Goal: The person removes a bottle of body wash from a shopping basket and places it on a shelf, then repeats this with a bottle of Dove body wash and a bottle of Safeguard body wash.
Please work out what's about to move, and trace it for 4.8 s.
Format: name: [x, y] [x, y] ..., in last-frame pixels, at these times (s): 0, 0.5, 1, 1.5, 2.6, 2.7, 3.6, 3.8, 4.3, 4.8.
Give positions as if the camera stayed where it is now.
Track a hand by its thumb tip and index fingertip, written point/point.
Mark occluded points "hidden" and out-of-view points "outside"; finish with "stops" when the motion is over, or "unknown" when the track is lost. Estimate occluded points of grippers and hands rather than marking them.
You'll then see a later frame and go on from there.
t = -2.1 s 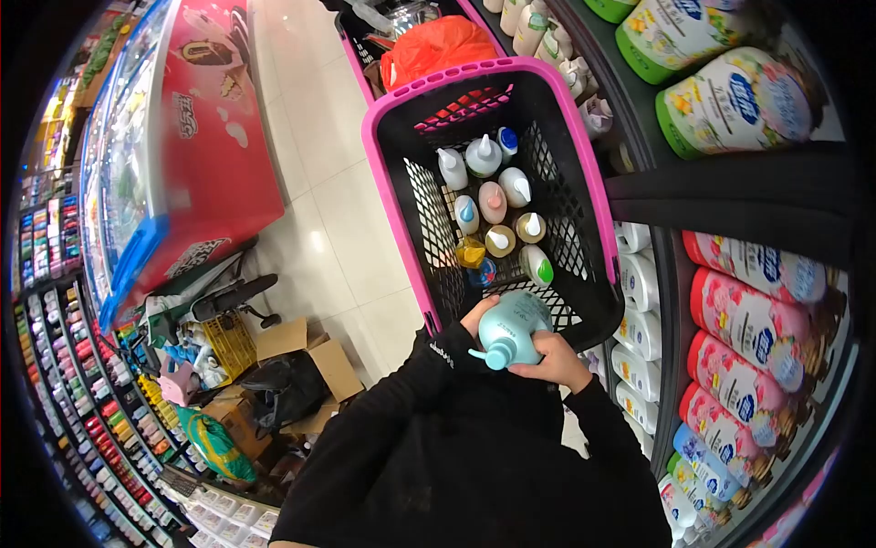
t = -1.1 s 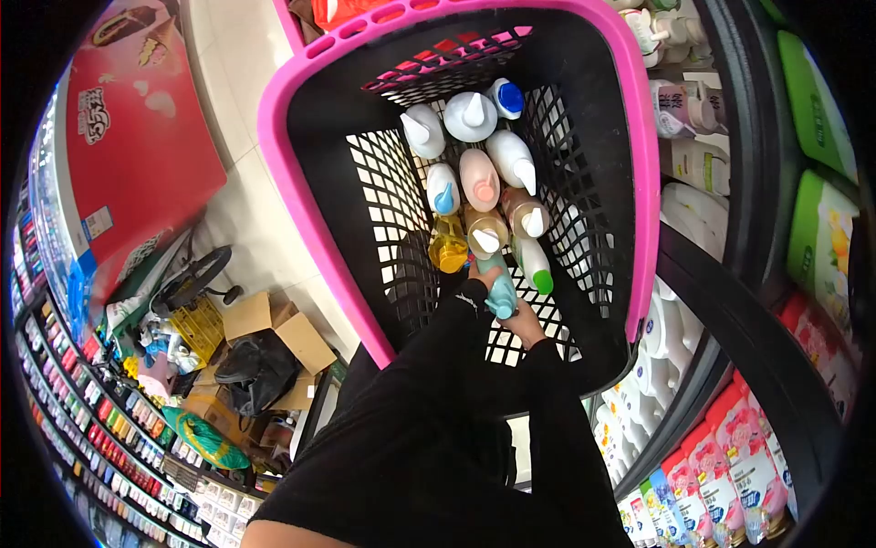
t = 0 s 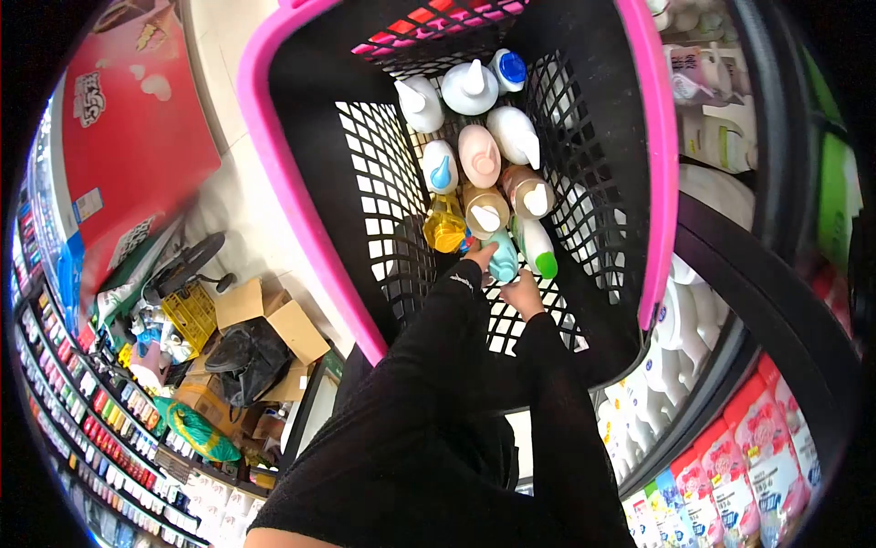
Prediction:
left hand: [494, 242]/[487, 238] [478, 272]/[486, 275] [446, 401]/[461, 383] [402, 459]/[414, 448] [429, 526]/[431, 519] [428, 526]/[430, 519] [497, 527]/[495, 521] [504, 526]/[502, 520] [513, 529]/[512, 525] [531, 529]/[529, 526]
right hand: [503, 284]/[508, 272] [515, 331]/[514, 316] [491, 477]/[504, 467] [384, 502]/[398, 494] [395, 529]/[404, 526] [395, 527]/[404, 523] [476, 533]/[480, 527] [484, 532]/[485, 527] [493, 538]/[495, 535] [514, 535]/[516, 532]

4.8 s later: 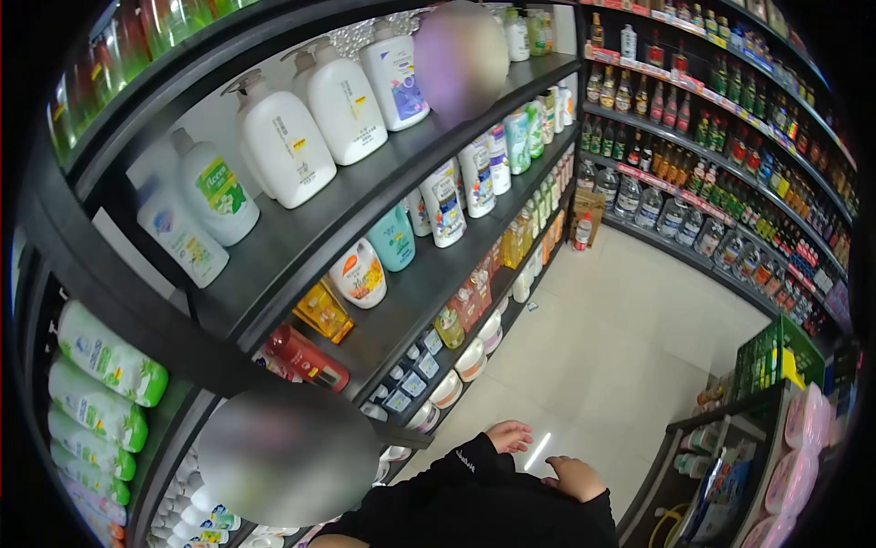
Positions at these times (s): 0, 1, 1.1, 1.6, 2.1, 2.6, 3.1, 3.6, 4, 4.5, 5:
white bottle with orange pump: [357, 273] hidden hidden hidden hidden [393, 284] [464, 382] outside outside outside hidden
left hand: [524, 432]/[530, 429] [380, 293]/[364, 278] [376, 291]/[366, 279] [381, 296]/[364, 289] [381, 283]/[367, 280] [400, 288]/[378, 283] [478, 382]/[436, 381] [496, 547]/outside outside outside unknown
right hand: [542, 481]/[550, 464] [411, 262]/[403, 253] [400, 268]/[391, 259] unknown

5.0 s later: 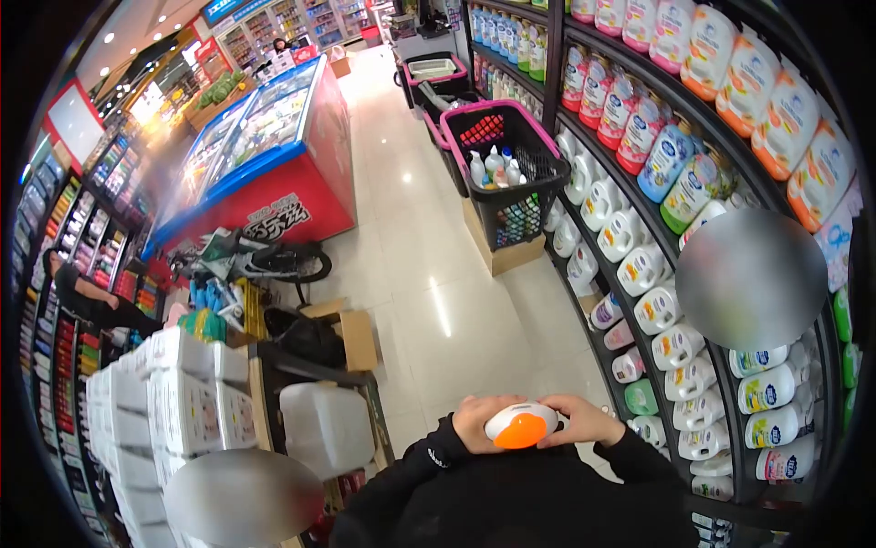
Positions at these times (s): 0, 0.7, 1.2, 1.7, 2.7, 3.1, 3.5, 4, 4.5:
white bottle with orange pump: [521, 422] [466, 242] [464, 157] [472, 125] [501, 176] [499, 201] [499, 211] [497, 220] [498, 220]
left hand: [515, 441]/[521, 400] [466, 243]/[471, 214] [465, 163]/[466, 147] [473, 129]/[481, 118] [492, 188]/[500, 178] [495, 212]/[497, 220] [491, 216]/[496, 221] [491, 221]/[492, 229] [494, 213]/[492, 223]
right hand: [539, 446]/[532, 419] [469, 257]/[477, 235] [466, 159]/[472, 147] [462, 127]/[482, 117] [495, 168]/[506, 165] [494, 187]/[505, 183] [494, 201]/[505, 200] [494, 214]/[502, 208] [493, 226]/[502, 225]

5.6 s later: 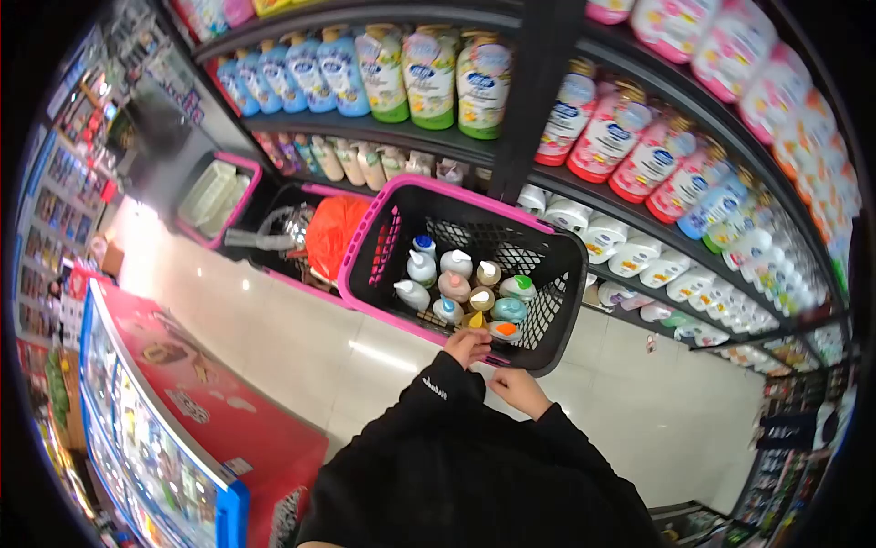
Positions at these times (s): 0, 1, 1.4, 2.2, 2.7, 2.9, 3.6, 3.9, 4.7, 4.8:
large white pump bottle: [413, 295] [413, 295] [413, 295] [412, 295] [412, 300] [413, 303] [412, 309] [411, 304] [445, 277] [453, 281]
left hand: [476, 337]/[484, 330] [420, 348]/[429, 344] [394, 295]/[401, 292] [405, 281]/[397, 283] [405, 283]/[391, 284] [400, 287]/[390, 292] [404, 290]/[409, 298] [399, 279]/[407, 287] [411, 279]/[424, 239] [410, 283]/[431, 237]
right hand: [490, 384]/[496, 383] [453, 411]/[453, 406] [418, 331]/[418, 323] [414, 310]/[421, 285] [405, 298]/[414, 280] [409, 300]/[415, 281] [409, 298]/[415, 278] [412, 299]/[417, 279] [430, 266]/[444, 241] [434, 265]/[453, 234]

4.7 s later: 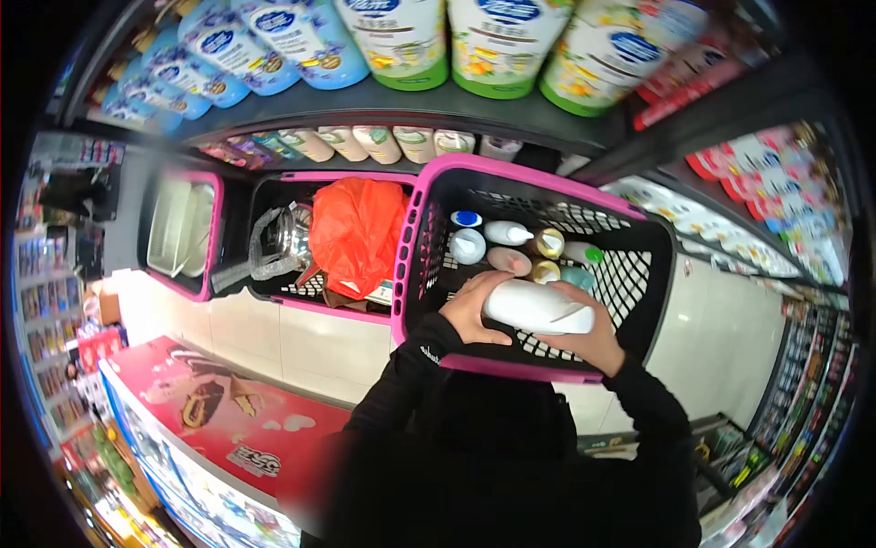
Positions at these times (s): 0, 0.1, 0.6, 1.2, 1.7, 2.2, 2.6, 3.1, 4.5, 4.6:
large white pump bottle: [535, 308] [559, 330] [653, 415] [723, 490] [746, 464] [787, 417] [800, 399] [808, 398] [841, 336] [843, 332]
left hand: [505, 337]/[508, 272] [516, 361]/[530, 286] [612, 461]/[648, 389] [703, 516]/[737, 479] [735, 476]/[758, 451] [784, 423]/[798, 403] [799, 405]/[809, 388] [810, 402]/[815, 389] [839, 345]/[844, 328] [837, 337]/[844, 322]
right hand: [542, 341]/[549, 290] [570, 373]/[582, 312] [671, 490]/[719, 426] [723, 540]/[758, 513] [754, 499]/[770, 480] [800, 443]/[806, 430] [811, 419]/[816, 410] [818, 413]/[818, 407] unknown

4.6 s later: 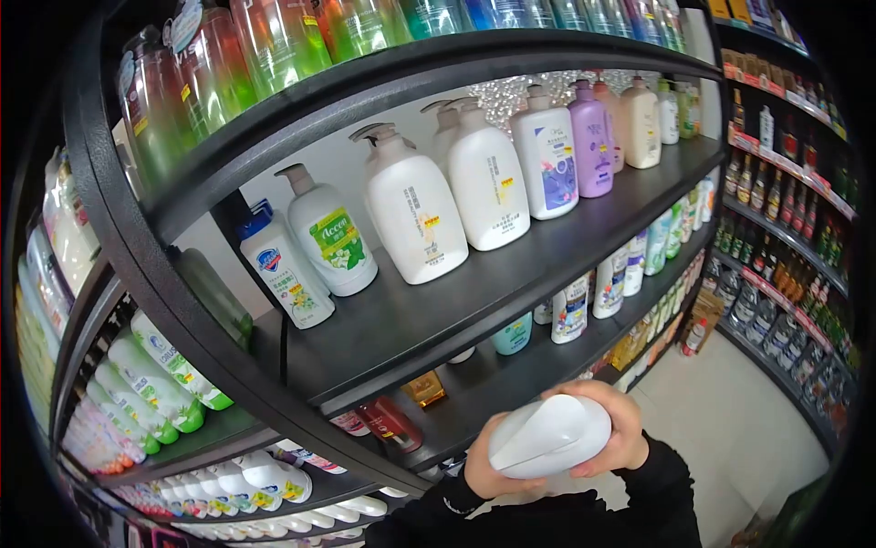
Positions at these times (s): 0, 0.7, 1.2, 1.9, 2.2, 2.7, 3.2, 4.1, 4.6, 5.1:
large white pump bottle: [547, 437] [432, 263] [417, 254] [420, 235] [421, 232] [427, 230] [434, 226] [429, 229] hidden hidden
left hand: [538, 476]/[525, 419] [466, 334]/[421, 296] [438, 308]/[412, 276] [443, 274]/[419, 244] [441, 275]/[396, 246] [444, 287]/[385, 241] [446, 278]/[396, 236] [481, 448]/[485, 418] outside outside
right hand: [559, 473]/[564, 387] [429, 230]/[406, 200] [399, 201]/[389, 199] [425, 193]/[409, 172] [432, 198]/[422, 167] [474, 277]/[465, 206] [476, 270]/[469, 206] [557, 418]/[526, 411] outside outside

